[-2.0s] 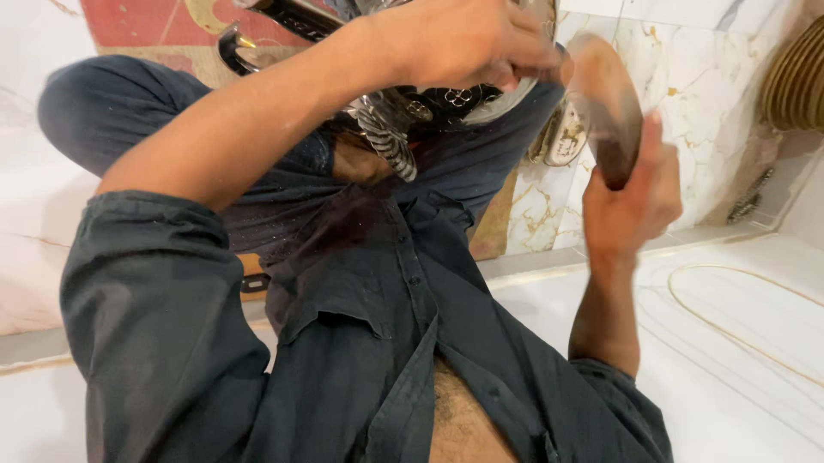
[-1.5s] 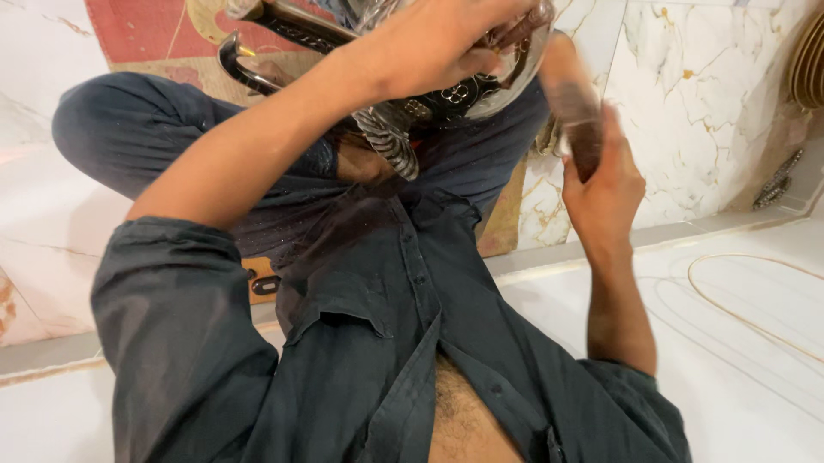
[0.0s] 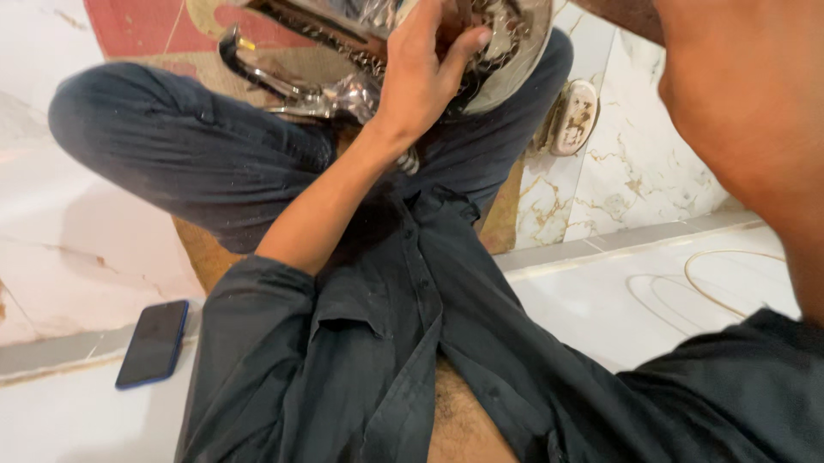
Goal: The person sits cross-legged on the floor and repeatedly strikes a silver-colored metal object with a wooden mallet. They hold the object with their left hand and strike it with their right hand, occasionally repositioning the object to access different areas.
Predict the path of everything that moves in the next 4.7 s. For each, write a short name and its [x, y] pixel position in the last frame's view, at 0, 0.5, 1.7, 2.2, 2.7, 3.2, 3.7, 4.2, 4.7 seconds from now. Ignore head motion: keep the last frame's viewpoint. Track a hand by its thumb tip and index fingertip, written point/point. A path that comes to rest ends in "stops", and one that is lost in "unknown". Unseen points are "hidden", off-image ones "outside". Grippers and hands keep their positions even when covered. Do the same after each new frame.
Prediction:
long wooden mallet stick: [631, 15] [692, 26] [624, 115] [614, 77] [605, 14] [616, 21] [567, 14] [654, 58] [599, 141]
small engraving chisel: [461, 13] [469, 21] [511, 7] [504, 43] [444, 20] [436, 25] [437, 42] [484, 27] [511, 90]
left hand: [481, 29]/[458, 17] [486, 36]/[466, 20] [504, 56]/[523, 17] [490, 69]/[514, 28] [466, 47]/[456, 20] [465, 39]/outside [466, 46]/[454, 17] [480, 66]/[491, 23] [483, 104]/[525, 80]
right hand: [661, 72]/[669, 26] [677, 86]/[700, 31] [555, 148]/[618, 120] [629, 107]/[703, 46] [654, 46]/outside [679, 46]/outside [674, 78]/outside [667, 115]/[652, 42] [573, 156]/[617, 132]

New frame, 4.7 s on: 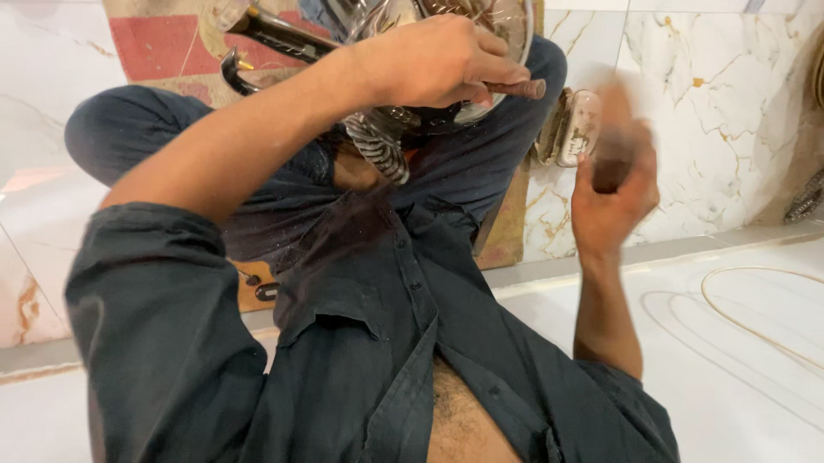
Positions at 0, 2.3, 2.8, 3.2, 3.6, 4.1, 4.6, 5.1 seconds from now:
engraved silver metal animal figurine: [425, 90] [414, 49] [435, 41] [406, 20] outside stops
long wooden mallet stick: [613, 139] [485, 235] [485, 235] [485, 235] [485, 235] [480, 246] [470, 243] [635, 122]
small engraving chisel: [515, 89] hidden hidden outside outside outside outside outside
right hand: [587, 157]/[632, 129] [377, 178]/[367, 188] [492, 133]/[478, 157] [454, 140]/[441, 168] [534, 150]/[540, 147] [480, 216]/[492, 194] [477, 186]/[499, 156] [604, 148]/[621, 144]

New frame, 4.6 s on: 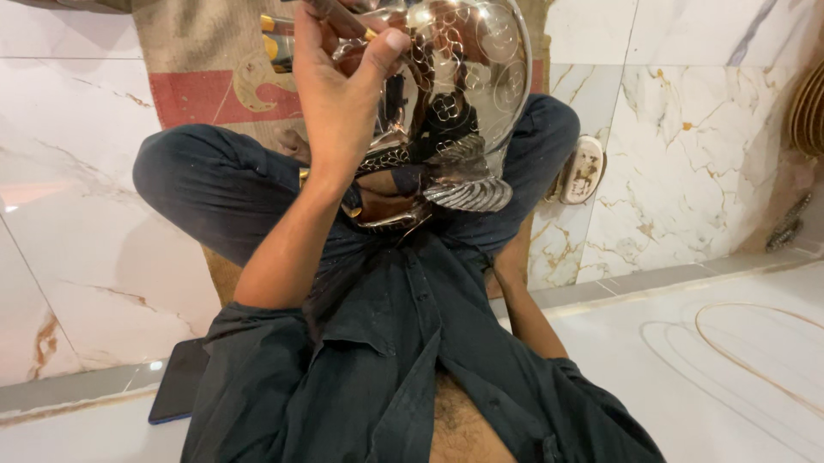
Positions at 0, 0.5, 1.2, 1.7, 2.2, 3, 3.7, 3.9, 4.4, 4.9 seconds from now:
long wooden mallet stick: [493, 268] [641, 167] [677, 116] [743, 22] [644, 174] [689, 213] [667, 82] [599, 53] outside [749, 21]
small engraving chisel: [348, 23] [408, 25] [421, 22] [489, 24] [541, 94] [543, 108] [409, 13] [419, 21] [423, 10] [499, 13]
left hand: [398, 34]/[362, 10] [451, 47]/[411, 0] [457, 45]/[430, 9] [493, 59]/[495, 14] [503, 113]/[535, 87] [502, 119]/[561, 100] [460, 3]/outside [458, 35]/outside [455, 36]/outside [496, 44]/[483, 21]
right hand: [495, 214]/[514, 187] [611, 184]/[625, 179] [661, 63]/outside [698, 80]/[738, 12] [601, 179]/[684, 163] [598, 204]/[689, 216] [598, 152]/[677, 81] [651, 136]/[646, 40] [656, 75]/[683, 2] [704, 85]/[738, 65]

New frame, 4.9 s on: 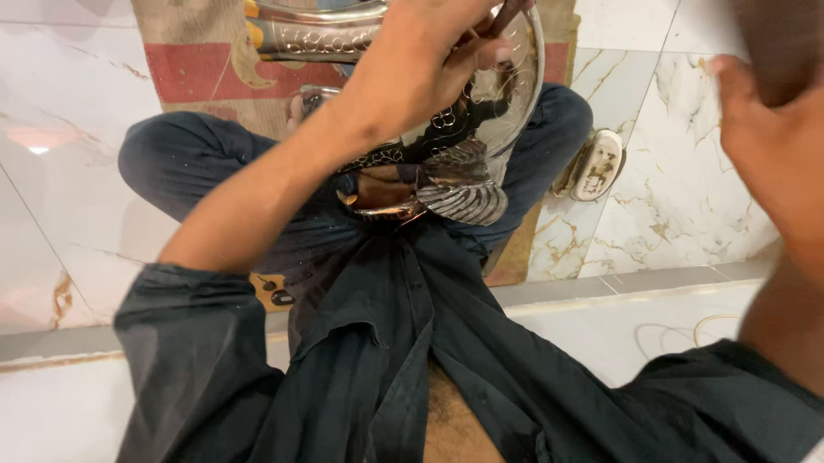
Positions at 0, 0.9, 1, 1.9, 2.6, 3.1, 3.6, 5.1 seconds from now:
long wooden mallet stick: [776, 45] [613, 142] [594, 138] [665, 59] hidden hidden [667, 108] [814, 22]
small engraving chisel: [505, 18] [580, 57] [574, 69] [547, 11] outside outside [575, 60] outside
left hand: [500, 50]/[487, 26] [546, 80]/[574, 50] [531, 91]/[565, 62] [511, 42]/[519, 8] outside [506, 5]/outside [535, 74]/[565, 51] [526, 15]/outside
right hand: [729, 96]/[771, 76] [555, 181]/[628, 143] [551, 184]/[620, 144] [677, 130]/[737, 44] [686, 39]/outside [716, 54]/outside [642, 161]/[752, 136] [737, 70]/outside

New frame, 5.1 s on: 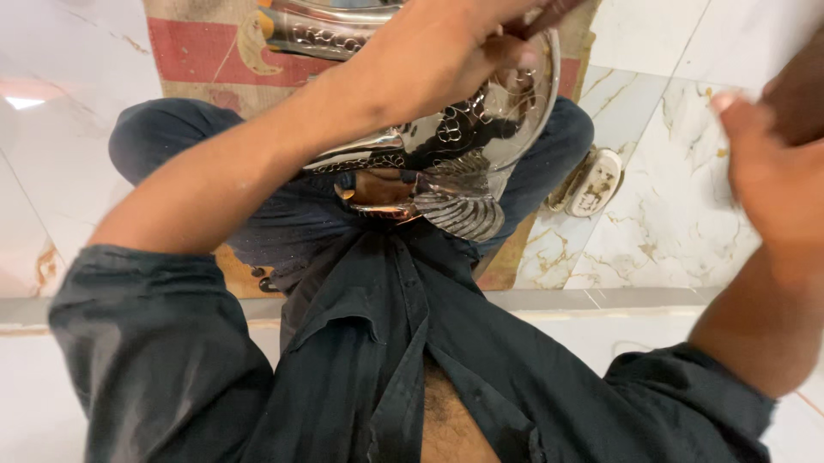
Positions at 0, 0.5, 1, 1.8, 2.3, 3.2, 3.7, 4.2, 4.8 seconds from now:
long wooden mallet stick: [796, 96] [662, 45] [706, 68] [757, 95] [711, 119] [740, 49] [800, 5] [795, 19] [789, 36]
small engraving chisel: [547, 18] [466, 3] outside [531, 1] outside outside outside outside outside
left hand: [528, 51]/[547, 11] [497, 7]/outside [482, 6]/outside [525, 29]/[519, 4] [570, 53]/[574, 35] [543, 17]/outside outside outside [543, 5]/outside
right hand: [722, 127]/[783, 58] [695, 120]/[695, 36] [699, 89]/[721, 58] [697, 78]/[704, 109] [619, 174]/[713, 129] [722, 109]/outside [747, 52]/[752, 44] [713, 72]/[745, 42] [714, 86]/[787, 29]

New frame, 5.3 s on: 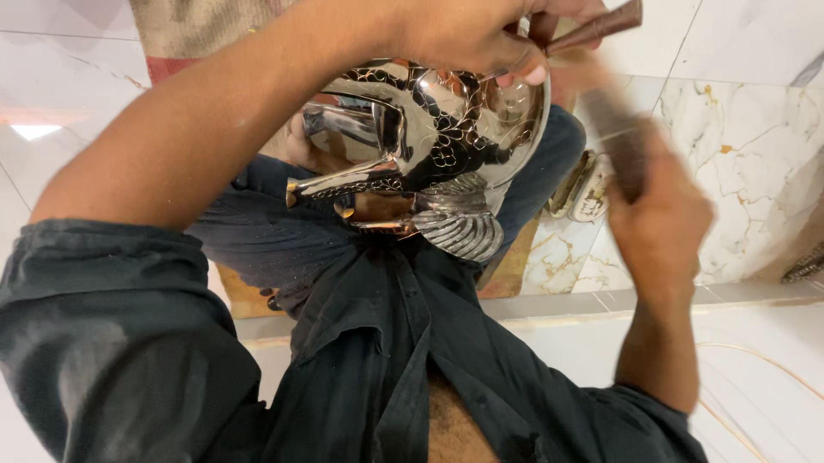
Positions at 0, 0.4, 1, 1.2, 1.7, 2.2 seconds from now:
long wooden mallet stick: [615, 129] [739, 94] hidden hidden hidden [678, 100]
small engraving chisel: [595, 28] [584, 12] [484, 8] outside hidden hidden
left hand: [545, 75]/[562, 46] [539, 60]/[546, 35] [493, 21]/[475, 6] [483, 11]/[459, 5] [498, 8]/[495, 14] [309, 26]/[302, 35]
right hand: [612, 177]/[649, 121] [685, 139]/[769, 74] [718, 51]/[755, 12] [712, 53]/[751, 14] [708, 67]/[753, 27] [638, 163]/[674, 110]

